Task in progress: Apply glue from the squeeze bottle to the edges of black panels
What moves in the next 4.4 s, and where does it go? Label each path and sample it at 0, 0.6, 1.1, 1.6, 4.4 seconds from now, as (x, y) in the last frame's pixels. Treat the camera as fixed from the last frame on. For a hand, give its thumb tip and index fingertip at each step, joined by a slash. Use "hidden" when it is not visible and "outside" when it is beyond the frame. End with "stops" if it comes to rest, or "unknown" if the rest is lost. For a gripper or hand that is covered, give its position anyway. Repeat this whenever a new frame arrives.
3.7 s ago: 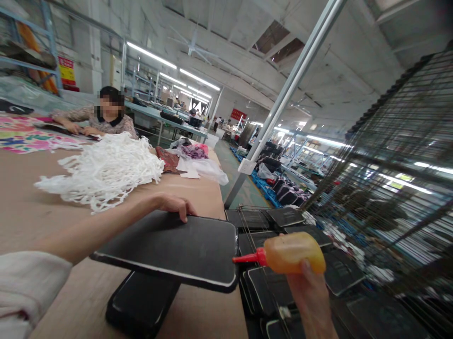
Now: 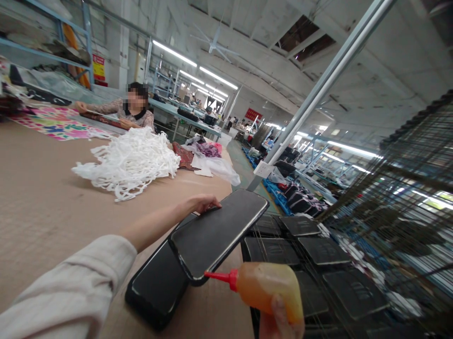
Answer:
yellow glue squeeze bottle with red nozzle: (266, 287) (293, 253) (282, 263) (292, 258) hidden
black rounded rectangular panel: (218, 233) (212, 255) (212, 252) (214, 252) (257, 215)
left hand: (222, 208)/(222, 209) (220, 223)/(222, 223) (220, 223)/(230, 224) (221, 225)/(233, 224) (261, 206)/(262, 205)
right hand: (266, 298)/(278, 285) (304, 254)/(306, 249) (290, 270)/(295, 263) (300, 267)/(306, 264) unknown

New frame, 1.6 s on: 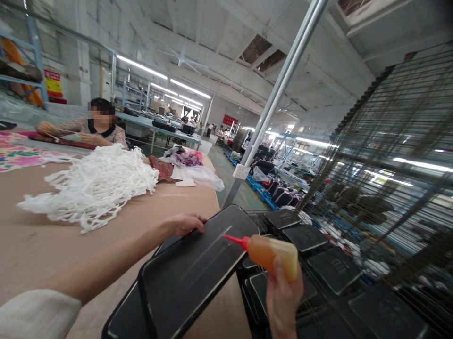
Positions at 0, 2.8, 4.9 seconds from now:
black rounded rectangular panel: (198, 267) (245, 217) (245, 222)
black rounded rectangular panel: (127, 315) (127, 315) (163, 243)
left hand: (202, 237)/(213, 234) (246, 208)/(246, 208) (171, 239)/(173, 231)

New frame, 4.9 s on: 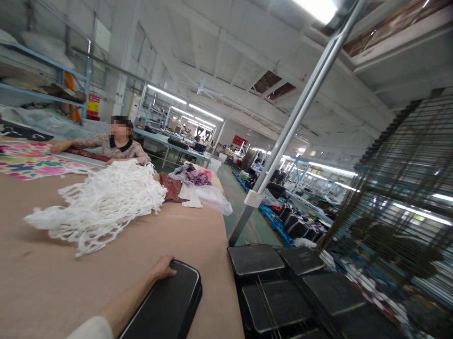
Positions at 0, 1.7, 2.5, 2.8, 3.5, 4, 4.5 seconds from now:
black rounded rectangular panel: (164, 306) outside outside outside outside outside outside
left hand: (172, 274)/(176, 263) outside outside outside outside (219, 331)/outside (214, 322)/(206, 330)

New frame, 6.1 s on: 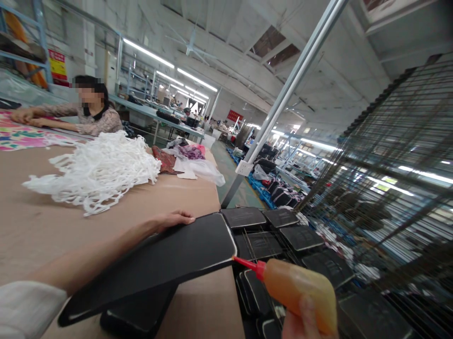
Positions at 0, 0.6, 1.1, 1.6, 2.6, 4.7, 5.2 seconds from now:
yellow glue squeeze bottle with red nozzle: (297, 290) (290, 273) (281, 268) (275, 267) (270, 270) (260, 287) (250, 287)
black rounded rectangular panel: (159, 264) (167, 264) (171, 264) (179, 263) (186, 259) (187, 234) (190, 230)
left hand: (197, 222)/(196, 229) (199, 218)/(197, 226) (201, 217)/(198, 223) (204, 216)/(202, 222) (206, 215)/(201, 221) (181, 208)/(183, 210) (181, 212)/(185, 214)
right hand: (297, 296)/(311, 292) (295, 274)/(308, 278) (287, 271)/(298, 269) (281, 272)/(289, 267) (273, 276)/(281, 269) (260, 291)/(270, 286) unknown

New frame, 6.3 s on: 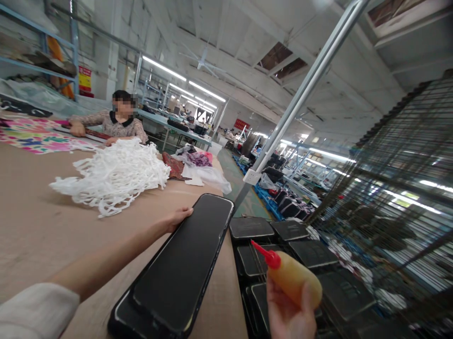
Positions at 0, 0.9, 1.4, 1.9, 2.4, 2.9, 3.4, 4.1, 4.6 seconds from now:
yellow glue squeeze bottle with red nozzle: (292, 278) (271, 281) hidden hidden (255, 275) (265, 274) (276, 272) (281, 260) (284, 267)
black rounded rectangular panel: (188, 259) (186, 265) (210, 222) (229, 234) (239, 241) (213, 243) (175, 248) (170, 269) (168, 271)
left hand: (198, 211)/(195, 215) (206, 214)/(201, 218) (190, 211)/(189, 205) (211, 227)/(210, 223) (210, 270)/(214, 267) (227, 225)/(234, 224) (196, 227)/(203, 227) (190, 241)/(200, 240) (189, 239)/(199, 248)
right hand: (307, 281)/(299, 274) (286, 281)/(284, 272) unknown

